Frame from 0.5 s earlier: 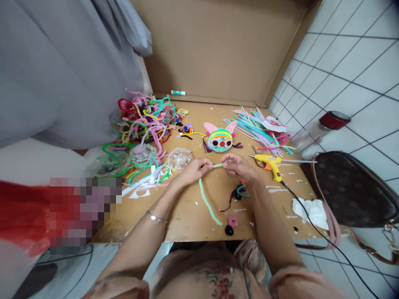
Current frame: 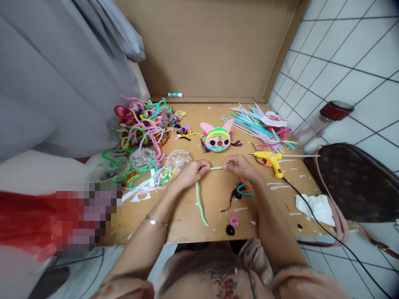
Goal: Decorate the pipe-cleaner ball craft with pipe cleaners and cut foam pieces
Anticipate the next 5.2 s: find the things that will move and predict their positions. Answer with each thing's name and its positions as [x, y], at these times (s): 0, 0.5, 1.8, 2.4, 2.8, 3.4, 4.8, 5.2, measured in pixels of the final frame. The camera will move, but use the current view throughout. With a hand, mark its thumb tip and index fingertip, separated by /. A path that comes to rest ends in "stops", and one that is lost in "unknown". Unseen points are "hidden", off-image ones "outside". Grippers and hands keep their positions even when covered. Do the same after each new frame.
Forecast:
long light green pipe cleaner: [197, 184] [204, 191] [204, 182] [210, 183] [204, 185] [203, 185] [205, 162] [217, 164]
left hand: [208, 169]/[209, 173] [212, 171]/[215, 172] [206, 160]/[206, 163] [215, 165]/[214, 163] [211, 162]/[210, 168] [210, 161]/[210, 166] [208, 160]/[209, 166] [216, 166]/[220, 167]
right hand: [224, 167]/[225, 170] [229, 155]/[234, 161] [222, 164]/[221, 166] [222, 163]/[221, 166] [216, 165]/[216, 167] [222, 157]/[222, 163] [232, 149]/[231, 151] [238, 145]/[243, 141]

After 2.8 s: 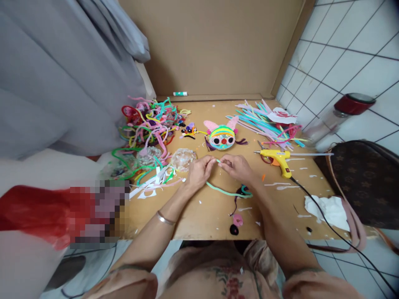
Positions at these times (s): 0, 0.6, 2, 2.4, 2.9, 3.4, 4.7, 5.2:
long light green pipe cleaner: [208, 184] [207, 183] [208, 160] [221, 163] [218, 173] [218, 170] [222, 164] [237, 176]
left hand: [215, 161]/[214, 167] [214, 159]/[214, 165] [212, 159]/[213, 164] [220, 165]/[224, 166] [224, 170]/[226, 174] [222, 167]/[220, 176] [223, 168]/[223, 169] [216, 150]/[208, 136]
right hand: [220, 164]/[220, 166] [226, 156]/[226, 162] [236, 147]/[235, 149] [242, 144]/[248, 139] [247, 140]/[251, 144] [244, 139]/[243, 142] [239, 143]/[245, 150] [241, 143]/[242, 135]

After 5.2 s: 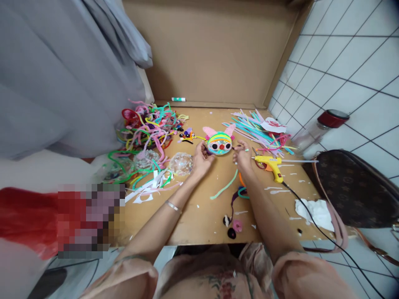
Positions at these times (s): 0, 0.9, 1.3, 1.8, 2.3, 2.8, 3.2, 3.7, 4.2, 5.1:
long light green pipe cleaner: [233, 180] [234, 179] [233, 180] [233, 175] [232, 177] [233, 176] [235, 177] [234, 178] [237, 181] [242, 175]
left hand: [214, 155]/[206, 142] [218, 153]/[208, 140] [218, 153]/[209, 140] [218, 152]/[209, 139] [217, 152]/[209, 141] [217, 153]/[208, 141] [216, 154]/[207, 142] [215, 154]/[207, 143] [212, 155]/[206, 143] [217, 161]/[221, 162]
right hand: [237, 149]/[238, 142] [229, 147]/[228, 141] [230, 145]/[229, 143] [228, 145]/[229, 141] [227, 147]/[228, 141] [230, 149]/[231, 143] [233, 149]/[233, 144] [233, 150]/[234, 144] [236, 147]/[236, 147] [228, 154]/[229, 147]

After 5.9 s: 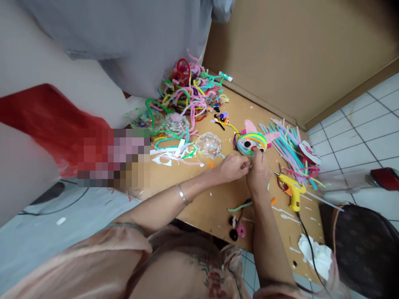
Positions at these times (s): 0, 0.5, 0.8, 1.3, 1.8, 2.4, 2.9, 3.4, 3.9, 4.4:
long light green pipe cleaner: [258, 199] [250, 210] [249, 213] stops
short orange pipe cleaner piece: [211, 164] [211, 164] [222, 161] [240, 155] [242, 154] [242, 153] [242, 151] [241, 153] [243, 154] [241, 152]
left hand: [244, 167]/[246, 171] [217, 161]/[216, 164] [209, 163]/[209, 166] [235, 151]/[236, 151] [237, 153]/[236, 156] [237, 152]/[237, 158] [237, 151]/[238, 153] [238, 153]/[237, 157] [240, 155]/[239, 160] [238, 152]/[237, 156]
right hand: [253, 161]/[252, 150] [230, 183]/[229, 180] [234, 169]/[229, 171] [238, 156]/[236, 159] [243, 155]/[240, 156] [239, 152]/[239, 156] [242, 153]/[243, 155] [242, 154]/[240, 156] [243, 155]/[241, 157] [245, 152]/[240, 156]

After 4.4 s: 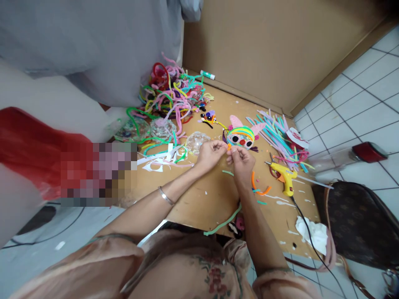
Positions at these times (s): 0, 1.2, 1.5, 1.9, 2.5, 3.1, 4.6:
short orange pipe cleaner piece: [229, 147] [229, 149] [230, 149] [229, 149] [232, 148] [235, 137] [232, 134]
left hand: [226, 148]/[226, 152] [224, 148]/[226, 150] [225, 149]/[225, 152] [226, 150]/[226, 154] [227, 146]/[228, 145] [231, 139]/[233, 135] [226, 136]/[228, 135]
right hand: [233, 147]/[230, 152] [232, 151]/[230, 153] [231, 150]/[230, 153] [231, 151]/[229, 152] [233, 147]/[232, 151] [236, 142]/[235, 145] [232, 137]/[233, 135]

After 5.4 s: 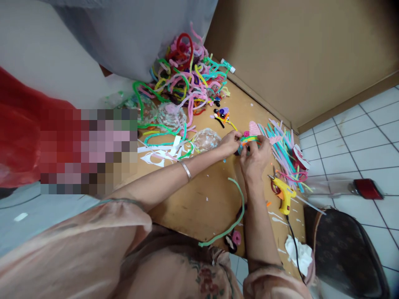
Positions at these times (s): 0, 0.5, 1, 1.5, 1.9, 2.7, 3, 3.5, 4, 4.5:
short orange pipe cleaner piece: [246, 143] [246, 143] [247, 144] [249, 144] [248, 144] [249, 145] stops
left hand: [239, 143]/[242, 138] [241, 144]/[243, 139] [244, 144]/[244, 139] [243, 145]/[243, 140] [241, 145]/[243, 140] [239, 143]/[240, 140] [242, 145]/[243, 146] [254, 148]/[250, 148] [256, 150]/[251, 149] [251, 149]/[249, 147]
right hand: [246, 147]/[245, 145] [247, 147]/[244, 149] [247, 148]/[246, 144] [249, 149]/[246, 147] [249, 149]/[246, 147] [251, 149]/[248, 148] stops

